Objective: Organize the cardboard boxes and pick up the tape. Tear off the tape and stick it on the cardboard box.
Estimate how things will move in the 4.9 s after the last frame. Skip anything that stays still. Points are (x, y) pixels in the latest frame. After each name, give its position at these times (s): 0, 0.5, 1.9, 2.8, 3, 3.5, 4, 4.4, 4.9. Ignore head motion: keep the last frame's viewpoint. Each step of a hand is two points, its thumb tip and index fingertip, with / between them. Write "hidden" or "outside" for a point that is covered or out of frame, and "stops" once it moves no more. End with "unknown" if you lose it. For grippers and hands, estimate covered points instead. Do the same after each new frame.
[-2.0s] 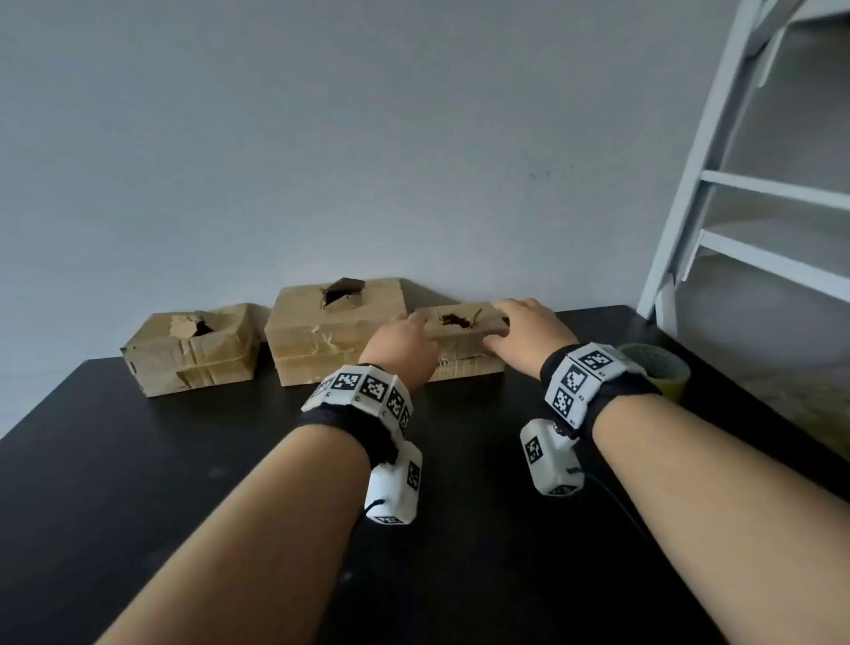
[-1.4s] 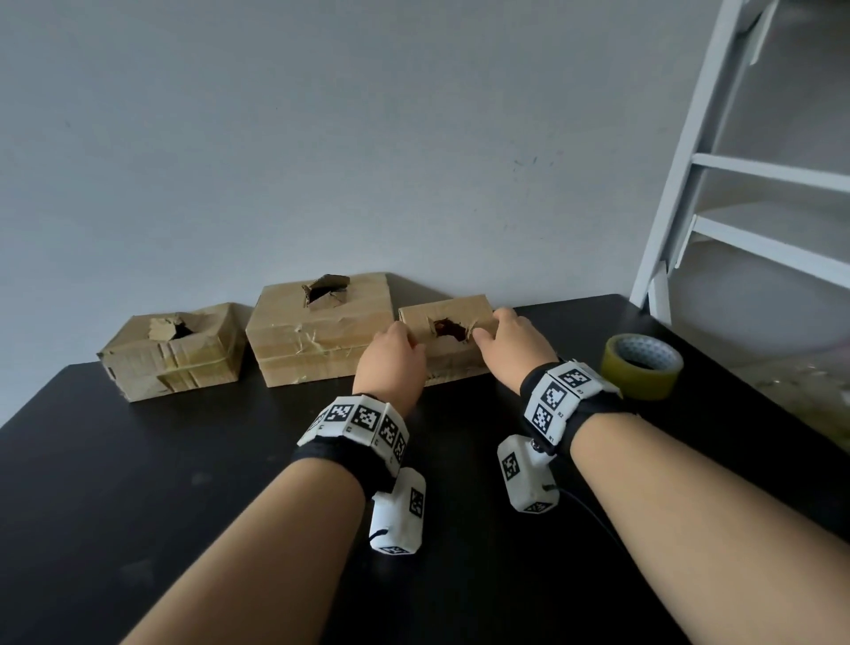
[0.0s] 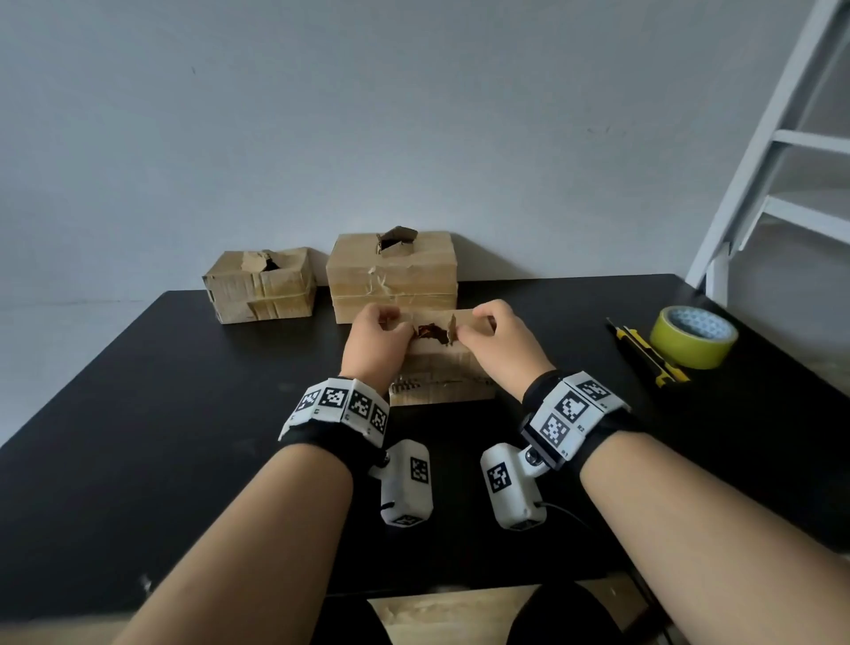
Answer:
small cardboard box with torn hole: (437, 356) (438, 356) (482, 346) (476, 340) stops
yellow tape roll: (693, 338) (693, 338) (693, 338) (687, 331) (688, 326) (579, 266) (514, 261) (503, 264) (506, 265)
left hand: (408, 318)/(395, 305) (427, 317)/(395, 307) (507, 328)/(480, 297) (625, 335)/(620, 323) (609, 322)/(607, 313) (551, 271)/(543, 280) (495, 261)/(494, 263) (485, 252)/(489, 258) (494, 267)/(495, 257)
right hand: (462, 324)/(471, 307) (447, 329)/(468, 308) (550, 315)/(552, 306) (684, 346)/(686, 333) (704, 329)/(698, 326) (606, 270)/(589, 264) (528, 259)/(520, 263) (522, 281)/(509, 273) (518, 267)/(509, 262)

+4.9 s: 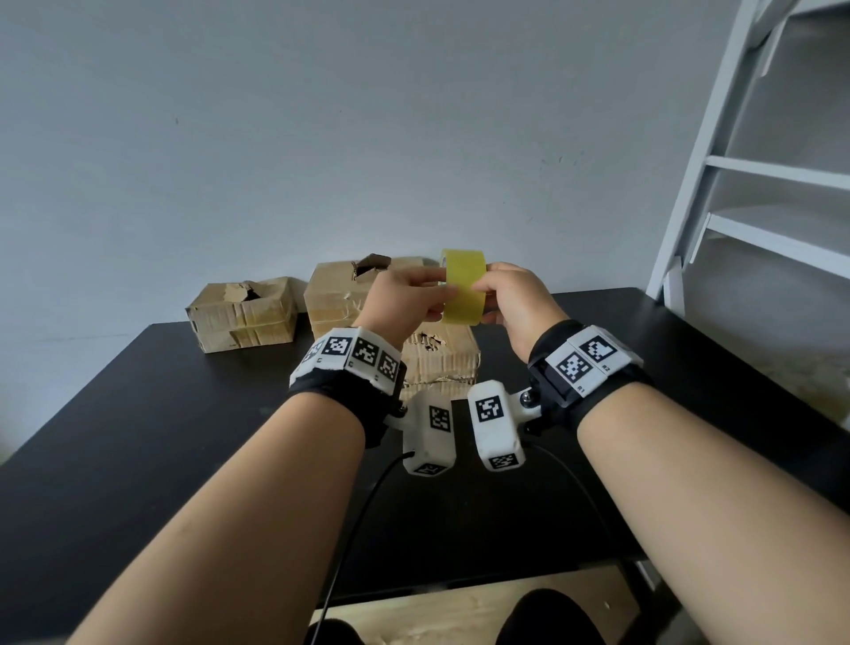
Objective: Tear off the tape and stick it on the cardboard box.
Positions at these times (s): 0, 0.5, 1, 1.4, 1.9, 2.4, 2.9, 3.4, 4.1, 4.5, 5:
left hand: (453, 288)/(454, 279) (440, 263)/(441, 270) (453, 293)/(447, 261) (443, 280)/(444, 271) (457, 291)/(445, 264) (453, 290)/(454, 271) (443, 282)/(449, 289) (457, 292)/(460, 297) (451, 283)/(448, 286) (454, 288)/(449, 296) (434, 271)/(442, 284)
right hand: (476, 287)/(467, 283) (473, 304)/(458, 289) (476, 282)/(469, 282) (473, 296)/(461, 289) (476, 283)/(465, 281) (482, 304)/(457, 281) (472, 280)/(463, 289) (482, 291)/(471, 287) (476, 283)/(470, 285) (478, 288)/(465, 282) (467, 291)/(456, 290)

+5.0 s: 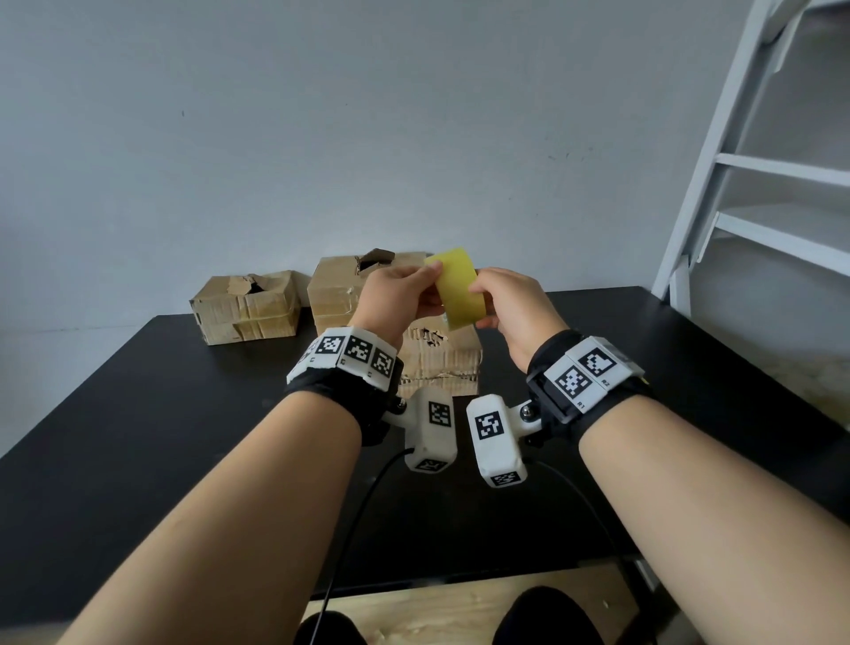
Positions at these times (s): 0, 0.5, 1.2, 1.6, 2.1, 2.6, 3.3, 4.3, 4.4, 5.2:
left hand: (438, 266)/(445, 280) (456, 284)/(460, 282) (442, 265)/(448, 280) (439, 266)/(445, 279) (448, 282)/(452, 282) (443, 280)/(448, 277) (441, 271)/(451, 280) (435, 262)/(445, 277) (446, 270)/(450, 278) (449, 278)/(447, 283)
right hand: (470, 287)/(459, 285) (480, 280)/(474, 289) (474, 287)/(461, 291) (465, 270)/(458, 267) (470, 283)/(460, 282) (477, 306)/(452, 277) (479, 284)/(477, 290) (478, 292)/(472, 291) (478, 291)/(471, 297) (482, 313)/(454, 282)

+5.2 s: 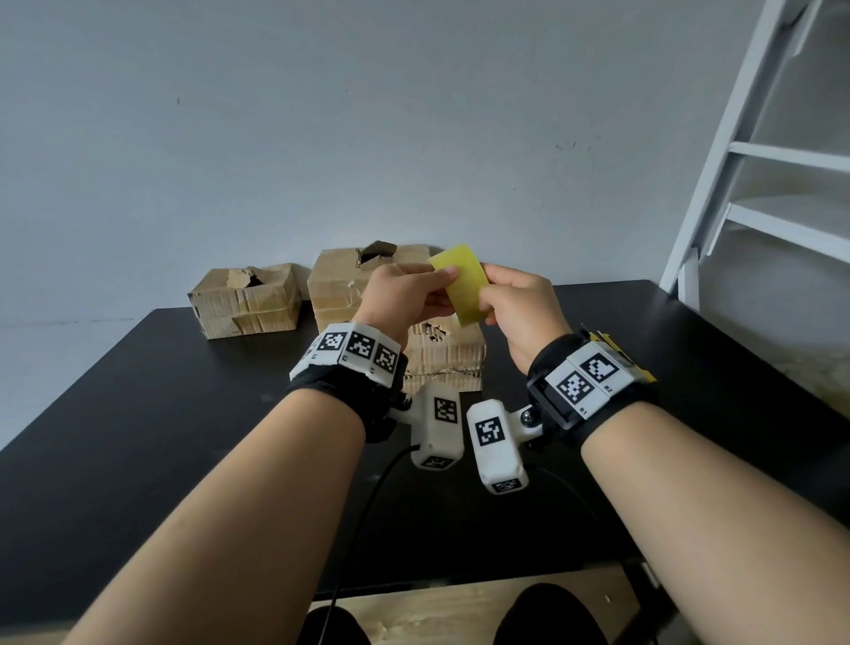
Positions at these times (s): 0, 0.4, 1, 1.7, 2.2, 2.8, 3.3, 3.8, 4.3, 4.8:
yellow tape roll: (462, 283) (468, 281) (476, 283) (477, 280) (473, 277) (480, 283) (470, 280) (457, 281) (464, 284) (459, 296)
left hand: (452, 271)/(450, 276) (447, 261)/(450, 273) (461, 271)/(465, 275) (462, 269)/(468, 275) (464, 271)/(470, 274) (465, 264)/(469, 280) (452, 257)/(457, 276) (446, 266)/(451, 266) (447, 274)/(455, 265) (437, 269)/(443, 273)
right hand: (486, 308)/(457, 275) (485, 289)/(471, 283) (493, 285)/(491, 291) (491, 271)/(488, 277) (490, 291)/(469, 272) (489, 275)/(486, 283) (489, 310)/(465, 290) (458, 292)/(454, 270) (475, 275)/(465, 271) (456, 294)/(449, 281)

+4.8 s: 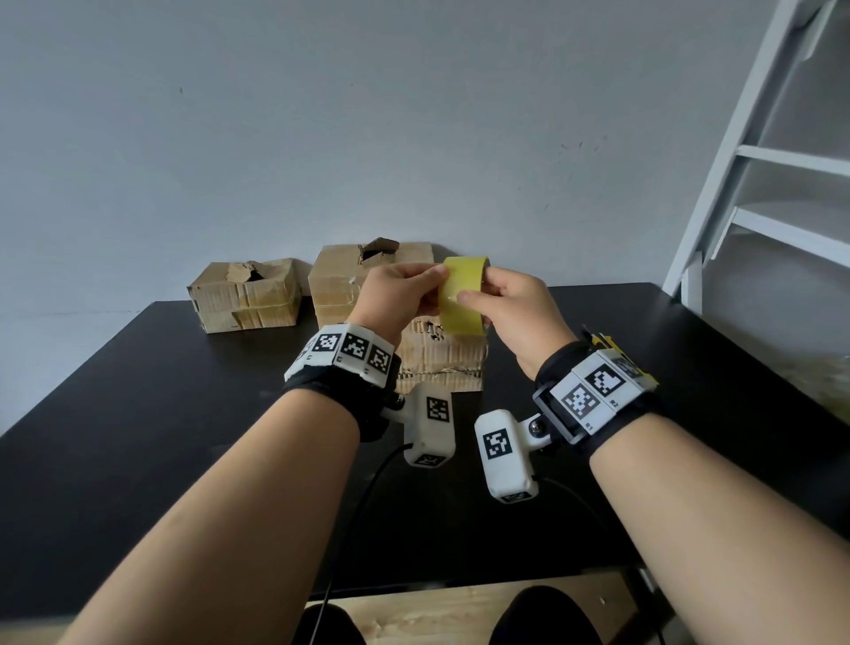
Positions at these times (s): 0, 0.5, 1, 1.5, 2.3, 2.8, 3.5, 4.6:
yellow tape roll: (462, 295) (474, 293) (477, 288) (471, 287) (476, 292) (474, 285) (475, 281) (493, 275)
left hand: (440, 267)/(446, 271) (461, 293)/(466, 266) (462, 294)/(474, 277) (456, 270)/(461, 269) (465, 269)/(468, 278) (460, 261)/(465, 273) (460, 270)/(461, 275) (481, 263)/(478, 265)
right hand: (459, 293)/(453, 279) (479, 275)/(475, 274) (485, 268)/(480, 273) (480, 267)/(468, 268) (487, 260)/(478, 285) (487, 256)/(479, 285) (484, 279)/(473, 285) (512, 284)/(515, 291)

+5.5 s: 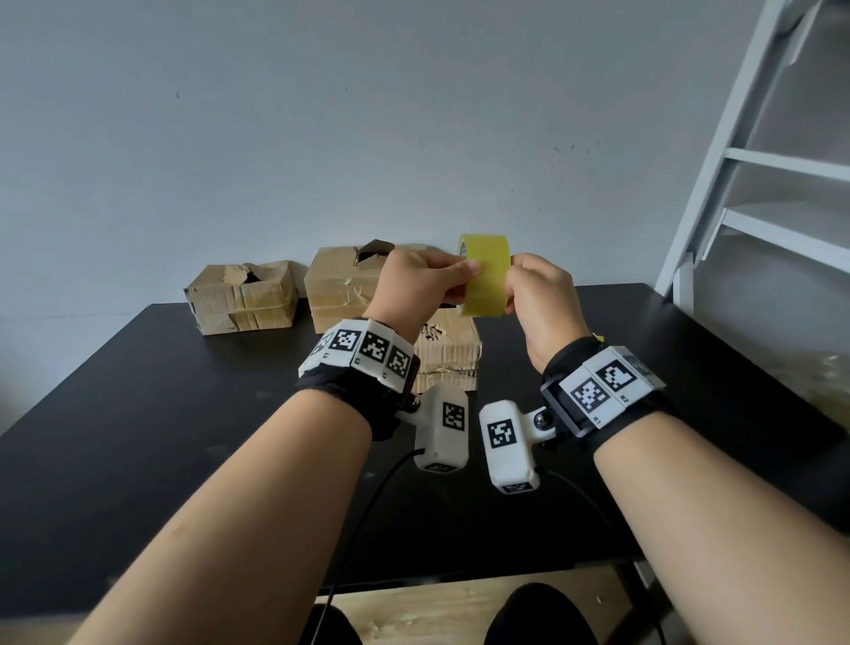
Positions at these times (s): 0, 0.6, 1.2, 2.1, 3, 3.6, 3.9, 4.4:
yellow tape roll: (485, 275) (470, 285) (478, 281) (470, 291) (474, 290) (477, 306) (508, 332) (518, 326)
left hand: (474, 263)/(473, 268) (450, 267)/(450, 247) (458, 266)/(457, 278) (440, 255)/(449, 229) (439, 243)/(444, 247) (384, 236)/(389, 243) (367, 242)/(375, 253) (341, 283)/(348, 290)
right hand: (510, 290)/(506, 295) (484, 285)/(473, 266) (475, 282)/(463, 274) (481, 266)/(474, 258) (470, 288)/(477, 300) (479, 255)/(511, 297) (475, 295)/(516, 314) (486, 293)/(513, 294)

